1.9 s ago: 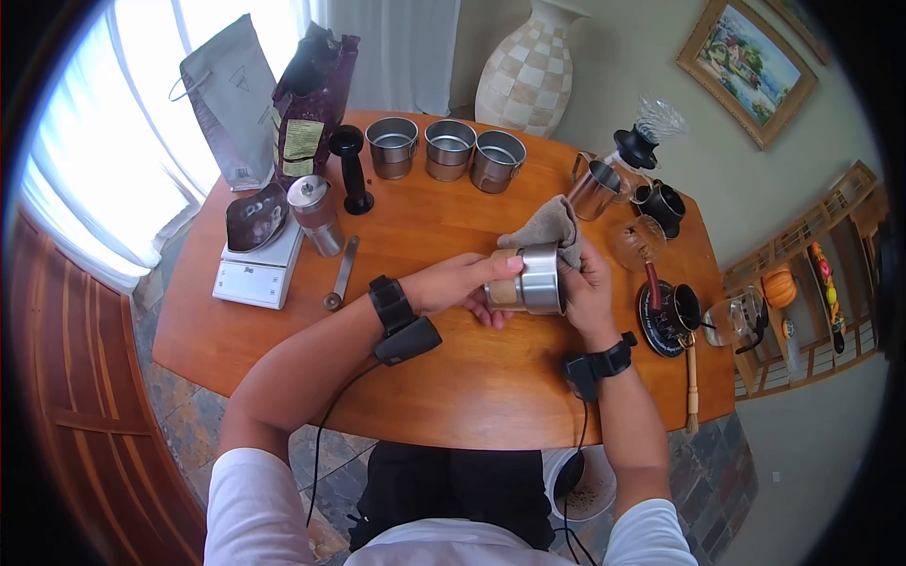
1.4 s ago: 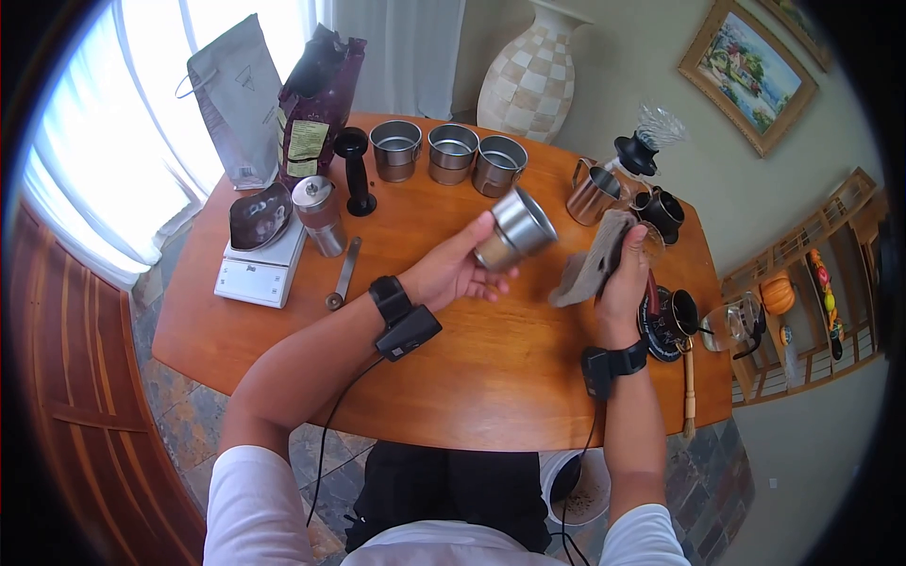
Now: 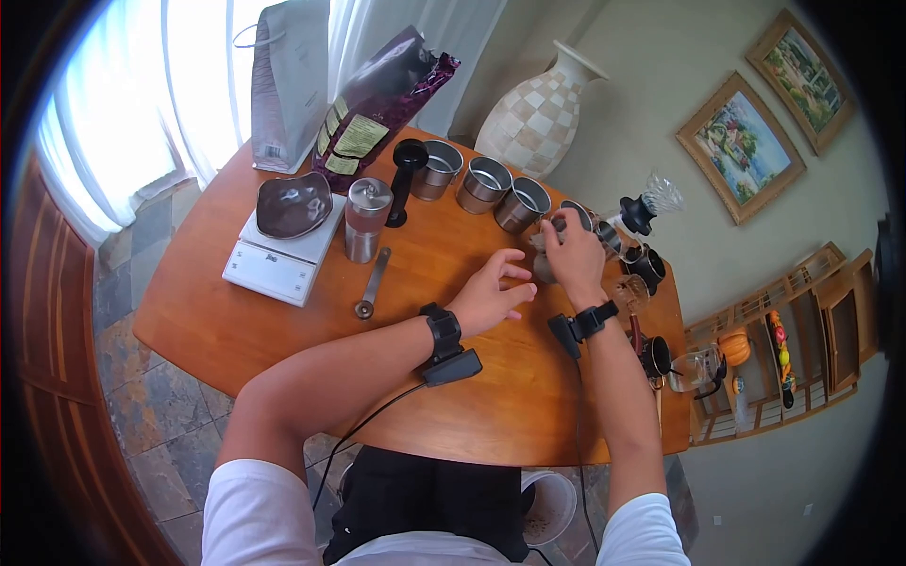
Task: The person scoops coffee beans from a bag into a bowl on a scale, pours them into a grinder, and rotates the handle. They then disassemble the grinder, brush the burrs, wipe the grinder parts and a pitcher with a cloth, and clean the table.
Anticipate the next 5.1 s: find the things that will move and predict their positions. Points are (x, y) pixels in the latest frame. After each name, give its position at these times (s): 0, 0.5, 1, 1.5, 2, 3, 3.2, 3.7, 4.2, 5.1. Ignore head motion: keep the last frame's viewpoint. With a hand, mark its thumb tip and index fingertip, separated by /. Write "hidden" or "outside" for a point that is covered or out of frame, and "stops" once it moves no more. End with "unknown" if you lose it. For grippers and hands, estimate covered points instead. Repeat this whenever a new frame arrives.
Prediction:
stainless steel cup: (522, 205) (520, 253) (519, 262) (505, 292) (494, 292) (510, 307) (508, 318) (519, 336) (509, 309) (505, 292)
gray-brown cloth: (542, 258) (535, 294) (591, 286) (581, 276) (570, 297) (554, 311) (552, 319) (551, 331) (547, 337) (562, 313)
left hand: (532, 290)/(522, 257) (525, 276)/(491, 225) (541, 282)/(518, 250) (531, 276)/(539, 279) (528, 327)/(524, 302) (526, 347)/(544, 280) (527, 360)/(534, 294) (550, 326)/(542, 340) (545, 324)/(528, 294) (518, 266)/(547, 300)
right hand: (547, 225)/(560, 213) (546, 270)/(547, 265) (616, 281)/(603, 274) (561, 322)/(567, 283) (555, 321)/(559, 285) (556, 307)/(545, 300) (552, 314)/(545, 305) (550, 313)/(533, 320) (555, 301)/(536, 314) (573, 303)/(557, 294)

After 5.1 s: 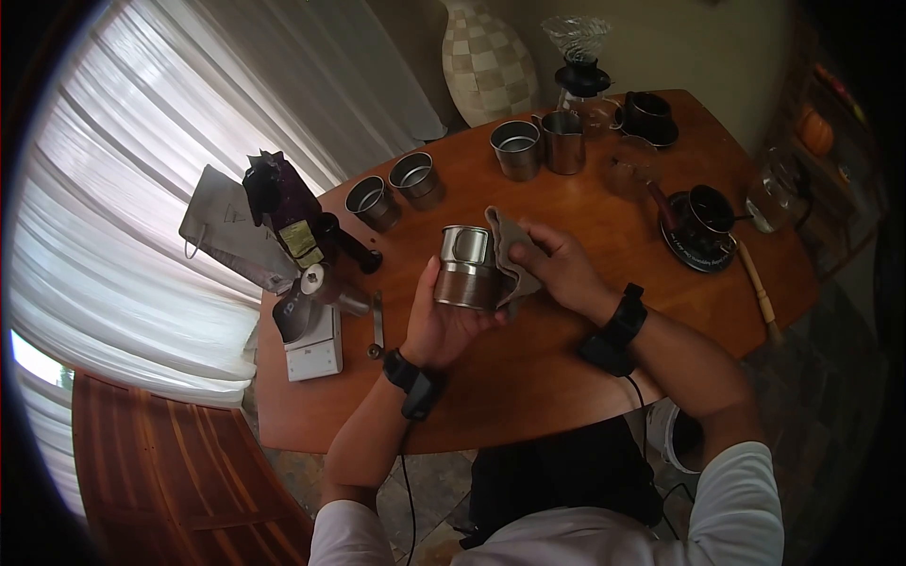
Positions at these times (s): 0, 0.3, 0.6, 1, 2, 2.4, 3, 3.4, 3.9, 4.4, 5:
stainless steel cup: (469, 266) (477, 270) (482, 274) (484, 275) (453, 248) (449, 264) (461, 261) (469, 276) (466, 276) (458, 278) (479, 297)
gray-brown cloth: (512, 258) (516, 259) (515, 262) (512, 258) (488, 272) (498, 291) (476, 227) (509, 269) (506, 253) (503, 222) (482, 263)
left hand: (427, 253)/(491, 255) (439, 256)/(501, 267) (462, 269)/(498, 273) (487, 280)/(501, 278) (465, 269)/(464, 248) (479, 286)/(459, 245) (434, 260)/(452, 244) (467, 274)/(453, 246) (442, 254)/(459, 254) (420, 248)/(454, 252) (447, 260)/(470, 262)
right hand: (513, 242)/(498, 241) (512, 242)/(509, 252) (513, 244)/(511, 254) (511, 245)/(517, 246) (501, 255)/(499, 252) (503, 262)/(501, 265) (506, 268)/(497, 218) (492, 333)/(471, 294) (503, 315)/(480, 298) (522, 236)/(504, 216) (504, 274)/(481, 243)

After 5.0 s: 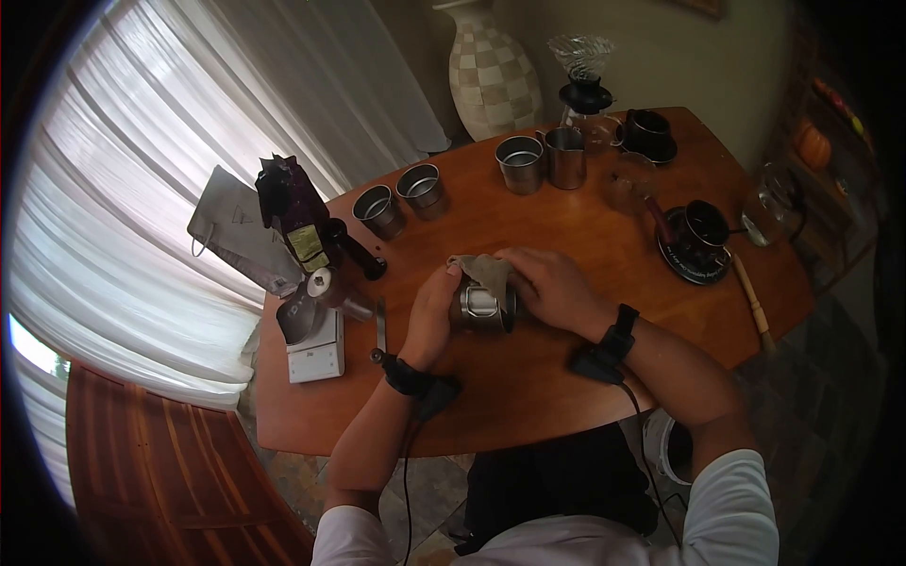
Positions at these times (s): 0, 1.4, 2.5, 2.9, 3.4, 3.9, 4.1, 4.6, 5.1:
stainless steel cup: (481, 304) (482, 288) (484, 246) (466, 195) (453, 183) (459, 180) stops
stainless steel cup: (420, 190) (420, 190) (420, 190) (420, 190) (420, 190) (430, 201) (460, 234) (463, 255) (472, 273)
gray-brown cloth: (486, 272) (509, 267) (517, 294) (490, 227) (464, 223) (455, 250) (487, 282) (528, 242) (450, 275)
left hand: (452, 268)/(474, 271) (456, 284)/(466, 262) (464, 276)/(437, 251) (448, 274)/(415, 251) (442, 272)/(416, 252) (415, 263)/(398, 252) (421, 264)/(401, 246) (464, 292)/(430, 244) (429, 265)/(450, 245)
right hand: (506, 282)/(485, 252) (511, 271)/(497, 256) (506, 257)/(507, 253) (468, 200)/(472, 194) (446, 200)/(443, 172) (428, 223)/(431, 212) (470, 248)/(468, 244) (532, 211)/(523, 198) (463, 304)/(438, 263)

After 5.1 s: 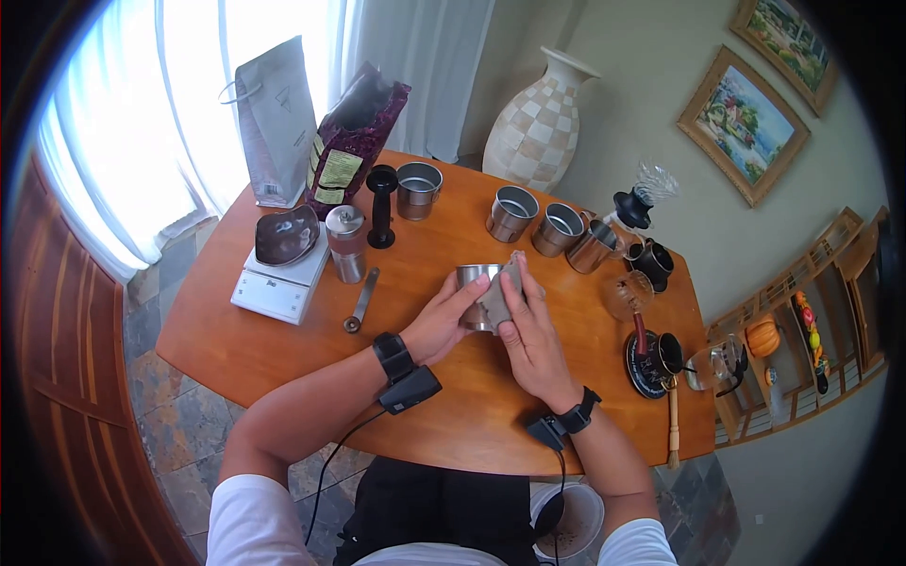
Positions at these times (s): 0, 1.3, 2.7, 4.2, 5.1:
stainless steel cup: (478, 296) (477, 277) (481, 275) (493, 285) (496, 315)
gray-brown cloth: (501, 294) (499, 303) (493, 304) (519, 320) (514, 352)
left hand: (475, 273)/(489, 264) (459, 262)/(490, 265) (486, 278)/(476, 262) (505, 317)/(492, 268) (508, 325)/(500, 278)
right hand: (497, 325)/(496, 278) (504, 329)/(495, 287) (508, 327)/(515, 280) (538, 297)/(527, 293) (490, 365)/(485, 331)

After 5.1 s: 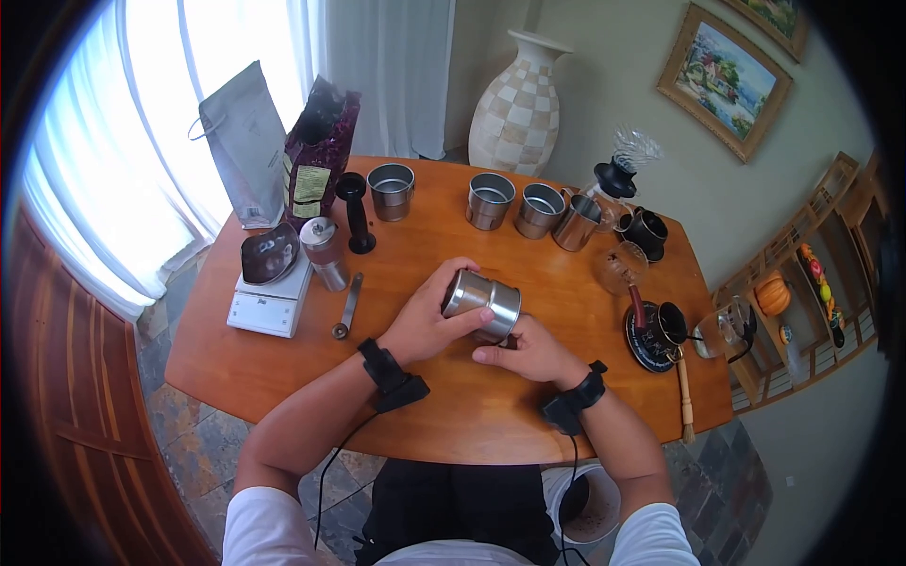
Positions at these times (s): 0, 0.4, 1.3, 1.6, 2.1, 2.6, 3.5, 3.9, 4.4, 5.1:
stainless steel cup: (481, 304) (479, 296) (462, 273) (466, 289) (462, 307) (493, 319) (491, 311) (487, 320) (486, 316) (487, 296)
gray-brown cloth: (500, 340) (511, 323) (533, 269) (499, 263) (471, 289) (508, 290) (491, 355) (507, 291) (512, 287) (494, 340)
left hand: (487, 313)/(475, 267) (481, 314)/(467, 255) (472, 292)/(452, 248) (462, 278)/(466, 265) (454, 284)/(460, 284) (496, 323)/(486, 283) (488, 316)/(485, 274) (490, 306)/(476, 303) (489, 305)/(480, 293) (480, 299)/(470, 269)
right hand: (476, 356)/(468, 322) (501, 316)/(483, 300) (560, 275)/(549, 259) (541, 288)/(537, 256) (501, 322)/(484, 283) (503, 314)/(492, 308) (505, 307)/(491, 313) (522, 308)/(516, 293) (510, 307)/(500, 296) (509, 299)/(493, 309)

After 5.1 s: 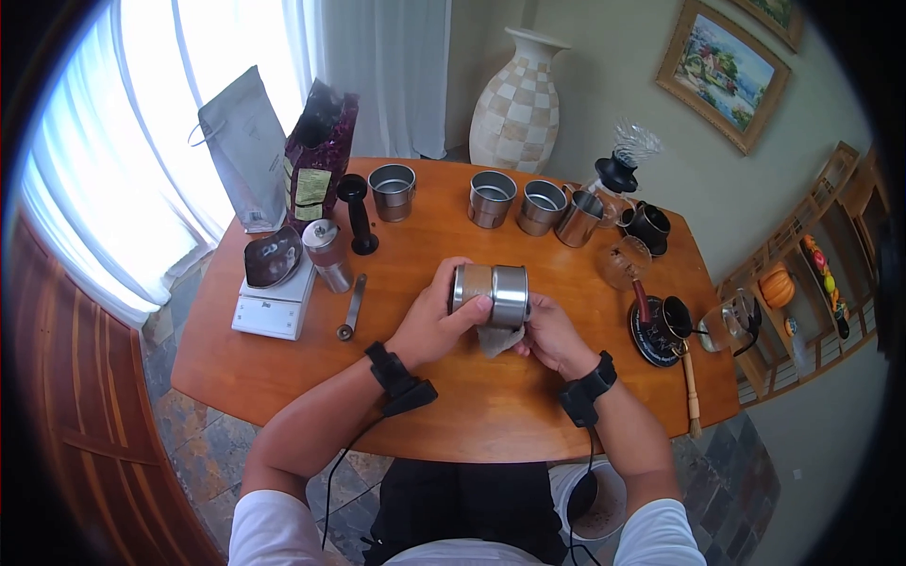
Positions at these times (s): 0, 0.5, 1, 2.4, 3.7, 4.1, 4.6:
stainless steel cup: (490, 294) (480, 289) (490, 291) (488, 307) (482, 317) (478, 302) (490, 302)
gray-brown cloth: (498, 338) (515, 289) (532, 304) (520, 287) (518, 292) (516, 324) (500, 347)
left hand: (483, 297)/(473, 267) (459, 266)/(474, 277) (483, 292)/(472, 263) (467, 275)/(485, 291) (462, 277)/(486, 299) (457, 276)/(472, 279) (479, 291)/(481, 273)
right hand: (513, 297)/(497, 307) (515, 319)/(505, 301) (532, 304)/(517, 286) (524, 295)/(521, 286) (525, 299)/(528, 284) (514, 299)/(512, 293) (501, 307)/(494, 314)

